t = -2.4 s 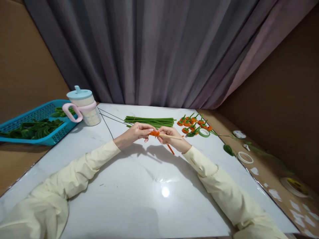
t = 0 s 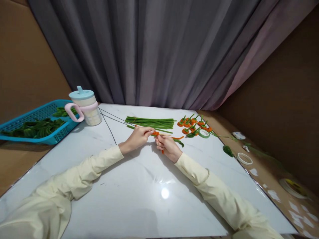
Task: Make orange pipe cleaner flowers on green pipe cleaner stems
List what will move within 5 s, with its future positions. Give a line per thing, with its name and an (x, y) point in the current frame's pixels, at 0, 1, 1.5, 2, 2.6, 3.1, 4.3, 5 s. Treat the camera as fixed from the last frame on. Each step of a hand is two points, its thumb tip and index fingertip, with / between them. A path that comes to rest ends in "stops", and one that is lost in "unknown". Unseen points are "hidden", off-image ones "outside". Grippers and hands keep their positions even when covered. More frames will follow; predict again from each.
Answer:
orange pipe cleaner being coiled: (156, 134) (155, 130) (155, 135) (155, 132) (158, 133) (149, 139) (152, 150) (153, 155)
thin wooden stick: (160, 136) (166, 129) (154, 142) (165, 132) (160, 138) (155, 143) (158, 164) hidden
left hand: (153, 132)/(157, 134) (151, 129)/(156, 134) (146, 137)/(154, 138) (151, 130)/(153, 135) (150, 138)/(156, 137) (147, 135)/(146, 143) (150, 146)/(155, 150) (153, 160)/(141, 158)
right hand: (156, 133)/(157, 139) (158, 132)/(158, 137) (157, 138)/(158, 142) (160, 131)/(161, 136) (158, 133)/(158, 138) (157, 144)/(154, 147) (153, 155)/(156, 159) (161, 163)/(155, 161)

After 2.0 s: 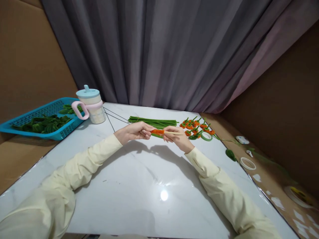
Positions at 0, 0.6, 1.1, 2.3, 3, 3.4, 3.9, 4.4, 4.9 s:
orange pipe cleaner being coiled: (158, 132) (161, 133) (152, 139) (154, 150) (155, 155) (159, 153) (160, 156) (164, 161) (166, 159)
thin wooden stick: (167, 133) (162, 139) (157, 143) (159, 164) hidden hidden hidden (170, 163) (175, 162)
left hand: (154, 130)/(155, 135) (152, 138)/(158, 138) (150, 135)/(148, 142) (153, 146)/(157, 150) (155, 160)/(143, 157) (160, 156)/(153, 158) (160, 157)/(157, 160) (162, 161)/(161, 168) (165, 161)/(165, 166)
right hand: (163, 131)/(163, 137) (161, 133)/(160, 138) (159, 144)/(156, 147) (155, 155)/(158, 159) (162, 164)/(156, 161) (164, 154)/(161, 157) (163, 152)/(163, 158) (162, 157)/(166, 164) (165, 153)/(169, 163)

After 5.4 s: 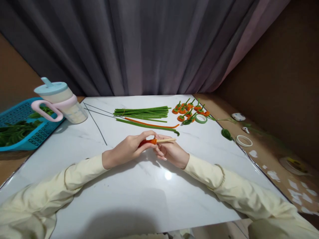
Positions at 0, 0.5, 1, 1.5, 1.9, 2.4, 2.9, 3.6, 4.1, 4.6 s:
orange pipe cleaner being coiled: (151, 141) (148, 140) (151, 140) (149, 143) (147, 146) (151, 147) (149, 148) (151, 149) (152, 151) (152, 151)
thin wooden stick: (163, 141) (162, 136) (158, 136) hidden hidden hidden hidden (161, 151) stops
bundle of orange pipe cleaners: hidden hidden (141, 120) (141, 120) (141, 120) (141, 120) (141, 120) (138, 119) (141, 109) (146, 114)
left hand: (152, 144)/(156, 136) (151, 141)/(155, 141) (153, 138)/(152, 141) (152, 141)/(147, 143) (152, 143)/(148, 144) (153, 148)/(153, 149) (154, 152)/(155, 151) (155, 154)/(154, 154) (155, 157)/(156, 154) (154, 157)/(156, 154)
right hand: (153, 139)/(155, 143) (155, 141)/(151, 148) (153, 143)/(153, 143) (152, 146)/(151, 145) (153, 144)/(152, 148) (154, 143)/(156, 150) (156, 146)/(157, 150) (152, 125)/(147, 114) (142, 111)/(142, 107) (144, 120)/(147, 120)

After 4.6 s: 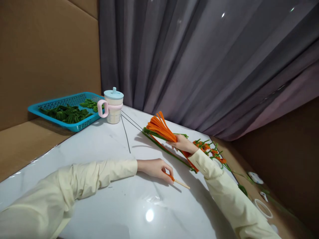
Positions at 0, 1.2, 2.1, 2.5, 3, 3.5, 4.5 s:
thin wooden stick: (180, 183) (180, 183) (180, 183) (180, 183) (181, 183) (178, 182) (172, 179)
bundle of orange pipe cleaners: (172, 139) (163, 139) (174, 128) (164, 144) (156, 141) (159, 143) (159, 143)
left hand: (173, 184)/(172, 182) (173, 185)/(173, 182) (173, 184)/(173, 182) (173, 185)/(173, 182) (173, 184)/(172, 181) (173, 179)/(170, 180) (178, 177)/(167, 183)
right hand: (167, 143)/(169, 144) (161, 144)/(161, 142) (174, 133)/(172, 131) (167, 150)/(167, 150) (154, 145)/(156, 133) (175, 178)/(172, 175) (172, 179)/(175, 186)

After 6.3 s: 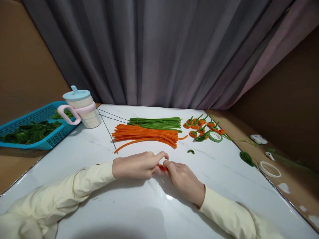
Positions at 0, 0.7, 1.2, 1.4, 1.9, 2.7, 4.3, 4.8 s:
orange pipe cleaner being coiled: (163, 168) (161, 149) (164, 149) (164, 150) (159, 156) (159, 155) (156, 150) (156, 138)
thin wooden stick: hidden hidden hidden hidden hidden hidden (166, 149) (167, 137)
left hand: (160, 170)/(167, 165) (157, 149)/(160, 147) (155, 148)/(151, 154) (154, 149)/(152, 156) (156, 156)/(152, 159) (152, 155)/(151, 159) (152, 151)/(162, 147) (154, 138)/(158, 137)
right hand: (168, 167)/(164, 170) (170, 155)/(169, 148) (175, 151)/(173, 151) (178, 154)/(168, 153) (167, 159)/(161, 162) (163, 157)/(163, 161) (201, 122)/(202, 121) (209, 103)/(209, 106)

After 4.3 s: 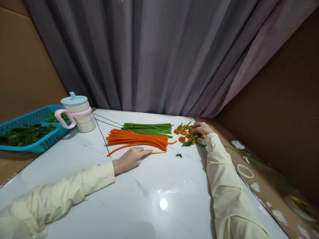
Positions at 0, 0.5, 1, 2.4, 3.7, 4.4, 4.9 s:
orange pipe cleaner being coiled: (148, 153) (147, 142) (143, 143) (142, 140) (145, 138) (145, 138) (144, 135)
thin wooden stick: (157, 153) (157, 141) (147, 146) (137, 145) hidden hidden hidden
left hand: (144, 154)/(153, 151) (145, 142)/(149, 141) (143, 141)/(140, 148) (138, 134)/(143, 129) (140, 133)/(145, 130) (141, 134)/(133, 139) (142, 133)/(137, 140)
right hand: (190, 128)/(191, 127) (193, 112)/(194, 115) (147, 146)/(155, 146) (144, 145)/(139, 137) (153, 138)/(156, 146) (159, 138)/(160, 143) (156, 134)/(153, 128)

